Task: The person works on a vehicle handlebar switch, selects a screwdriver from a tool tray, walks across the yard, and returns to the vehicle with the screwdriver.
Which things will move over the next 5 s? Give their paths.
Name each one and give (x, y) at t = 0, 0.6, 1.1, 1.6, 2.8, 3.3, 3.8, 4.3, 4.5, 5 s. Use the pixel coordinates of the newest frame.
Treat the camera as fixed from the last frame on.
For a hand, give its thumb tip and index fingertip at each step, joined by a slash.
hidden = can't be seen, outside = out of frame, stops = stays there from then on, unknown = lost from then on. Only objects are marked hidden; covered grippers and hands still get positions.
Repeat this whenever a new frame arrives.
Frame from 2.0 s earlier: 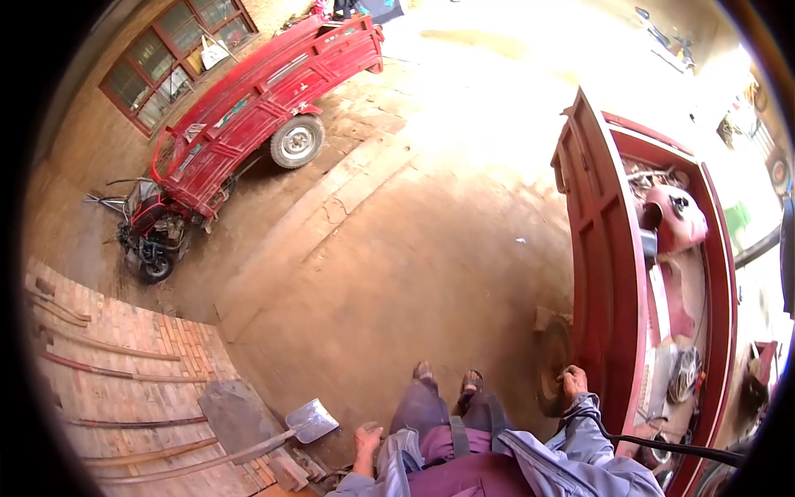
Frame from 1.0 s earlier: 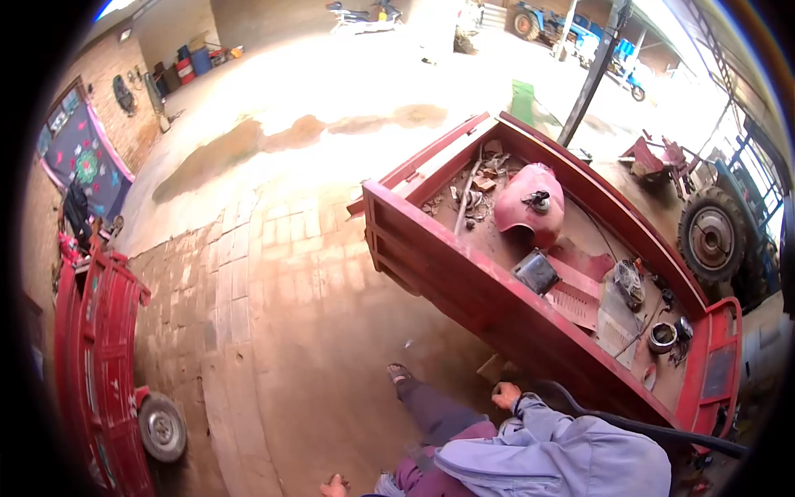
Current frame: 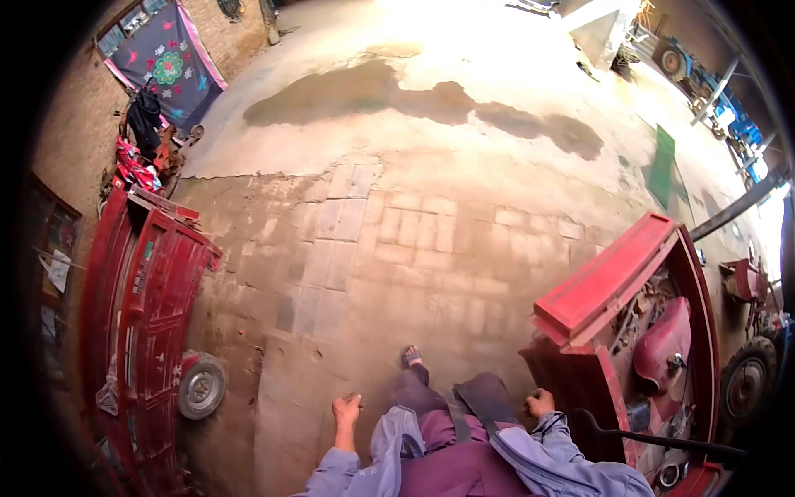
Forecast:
left hand: (359, 398)/(355, 393) (361, 305)/(357, 305) (365, 250)/(361, 253) (346, 162)/(344, 166) (375, 94)/(371, 98) (367, 57)/(365, 59) (375, 45)/(373, 48) (376, 36)/(375, 40) (369, 21)/(367, 24) (358, 15)/(357, 18)
right hand: (529, 399)/(529, 397) (520, 307)/(516, 310) (505, 158)/(502, 160) (487, 165)/(489, 171) (460, 64)/(461, 66) (455, 65)/(458, 69) (449, 36)/(450, 37) (429, 15)/(429, 15) (424, 13)/(425, 14) (405, 7)/(406, 7)

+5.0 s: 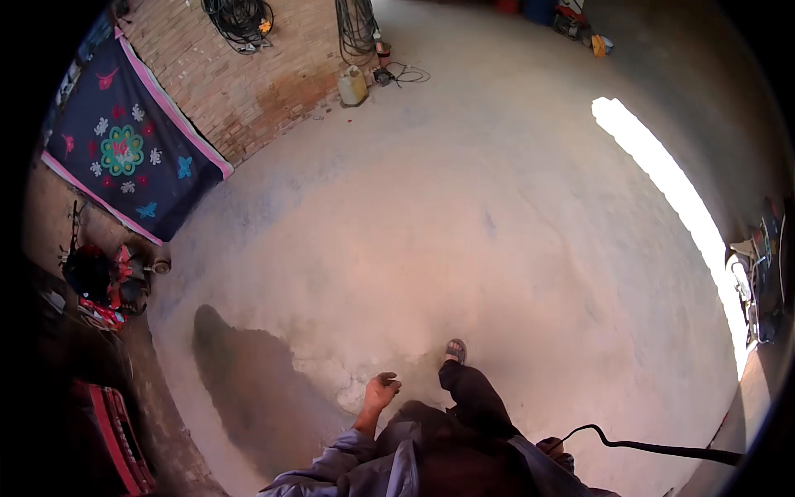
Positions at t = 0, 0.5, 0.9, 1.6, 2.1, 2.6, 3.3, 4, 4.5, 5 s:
left hand: (397, 383)/(394, 376) (387, 322)/(382, 323) (415, 160)/(412, 165) (449, 104)/(444, 111) (440, 64)/(437, 69) (438, 45)/(435, 50) (429, 25)/(427, 29) (432, 14)/(431, 18) (438, 8)/(436, 11) (441, 9)/(440, 13)
right hand: (538, 445)/(538, 448) (554, 225)/(555, 226) (561, 200)/(561, 203) (550, 90)/(550, 92) (523, 62)/(524, 64) (513, 39)/(513, 41) (491, 21)/(491, 22) outside outside outside

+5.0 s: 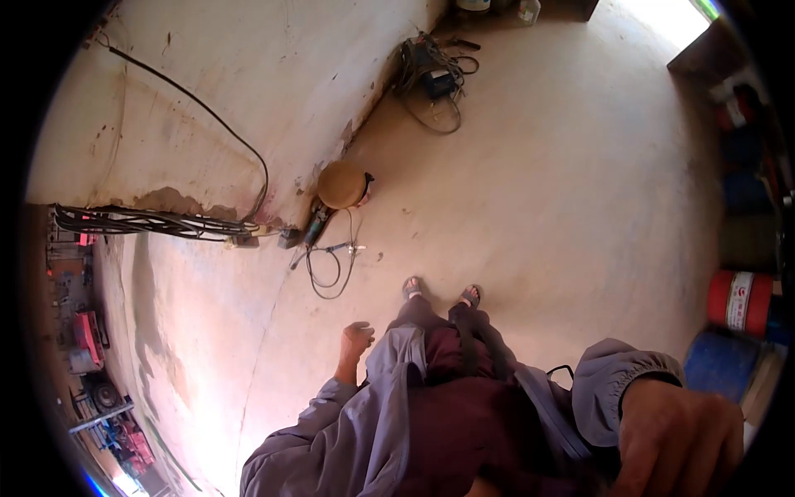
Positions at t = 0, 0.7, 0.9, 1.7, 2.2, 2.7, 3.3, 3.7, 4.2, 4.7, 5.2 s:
left hand: (371, 329)/(368, 324) (341, 332)/(341, 329) (338, 336)/(338, 333) (383, 419)/(383, 417) (340, 435)/(344, 432) (326, 450)/(329, 447) (282, 460)/(287, 458) (258, 458)/(264, 457) (226, 467)/(231, 468) (215, 463)/(220, 463) (207, 479)/(211, 479)
right hand: outside outside outside (169, 465)/(200, 485) (157, 435)/(162, 433) (252, 341)/(256, 335) (187, 387)/(187, 383) (185, 401)/(186, 398) (178, 395)/(179, 391) (161, 421)/(162, 419) (168, 434)/(169, 432)

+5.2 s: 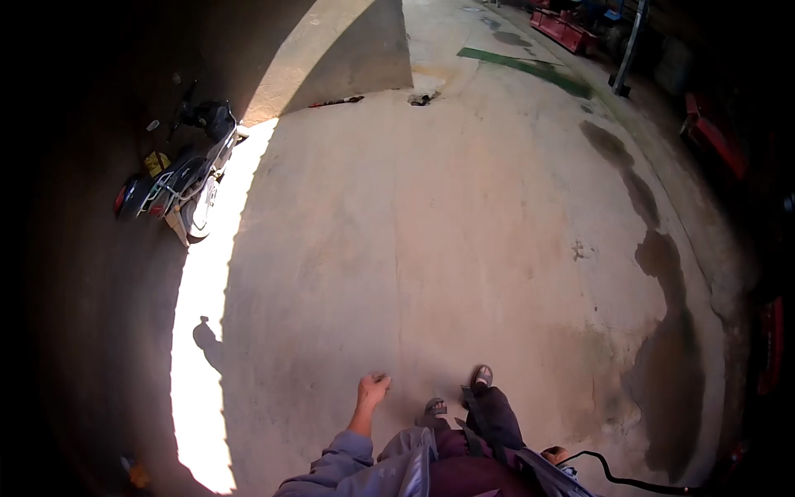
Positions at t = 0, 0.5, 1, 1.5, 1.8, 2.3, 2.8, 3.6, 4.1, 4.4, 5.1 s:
left hand: (389, 379)/(385, 374) (416, 322)/(413, 323) (453, 192)/(449, 195) (544, 3)/outside outside (487, 50)/(484, 51) (483, 35)/(480, 36) (466, 45)/(465, 48) (453, 31)/(451, 33) (456, 28)/(457, 29) (433, 17)/(433, 19)
right hand: (545, 451)/(544, 452) (572, 291)/(572, 293) (568, 200)/(569, 202) (574, 144)/(575, 147) (566, 104)/(567, 107) (556, 106)/(556, 108) (540, 77)/(540, 79) (508, 39)/(508, 40) (506, 45)/(507, 46) (491, 25)/(491, 26) (474, 17)/(474, 18)

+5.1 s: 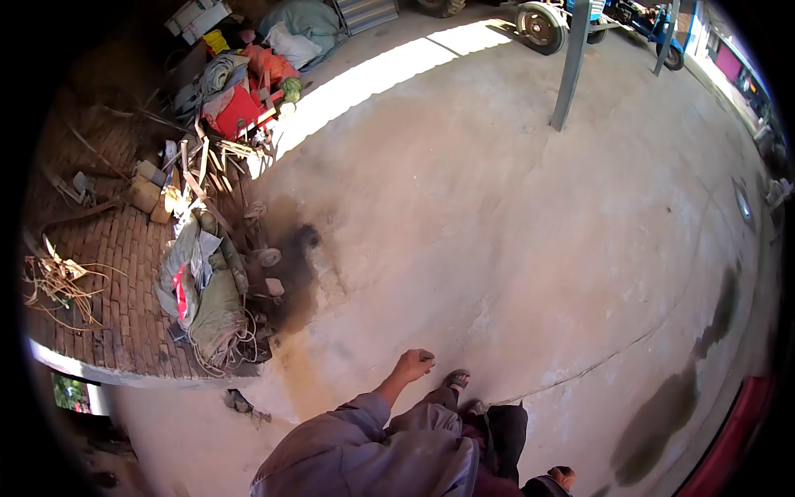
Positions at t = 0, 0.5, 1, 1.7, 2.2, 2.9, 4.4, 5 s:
left hand: (432, 360)/(431, 359) (504, 316)/(501, 320) (574, 230)/(571, 233) (639, 153)/(636, 155) (654, 136)/(651, 139) (651, 101)/(650, 103) (641, 57)/(642, 59) (640, 53)/(640, 54)
right hand: (554, 470)/(554, 468) (635, 373)/(633, 374) (684, 240)/(683, 242) (714, 147)/(716, 150) (723, 72)/(723, 72) (709, 49)/(708, 49) (674, 20)/(671, 19) (649, 17)/(648, 16)

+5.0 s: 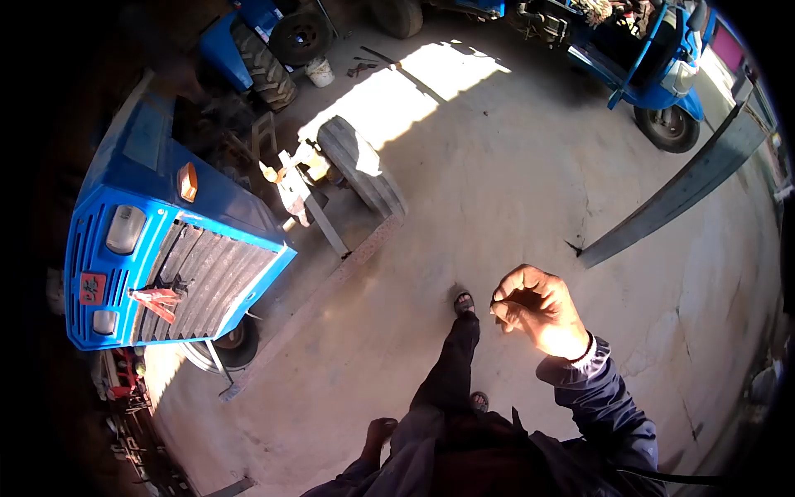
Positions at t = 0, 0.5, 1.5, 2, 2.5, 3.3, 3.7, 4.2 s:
left hand: (394, 423)/(395, 424) (407, 260)/(408, 261) (399, 141)/(400, 145) (354, 86)/(355, 89) (352, 69)/(354, 70) (303, 82)/(306, 85) (305, 68)/(306, 72) (306, 59)/(305, 61)
right hand: (503, 310)/(501, 300) (565, 220)/(566, 218) (480, 59)/(480, 61) (467, 55)/(469, 57) (422, 28)/(423, 28) (379, 24)/(378, 23) (363, 23)/(364, 23) (331, 37)/(332, 38)

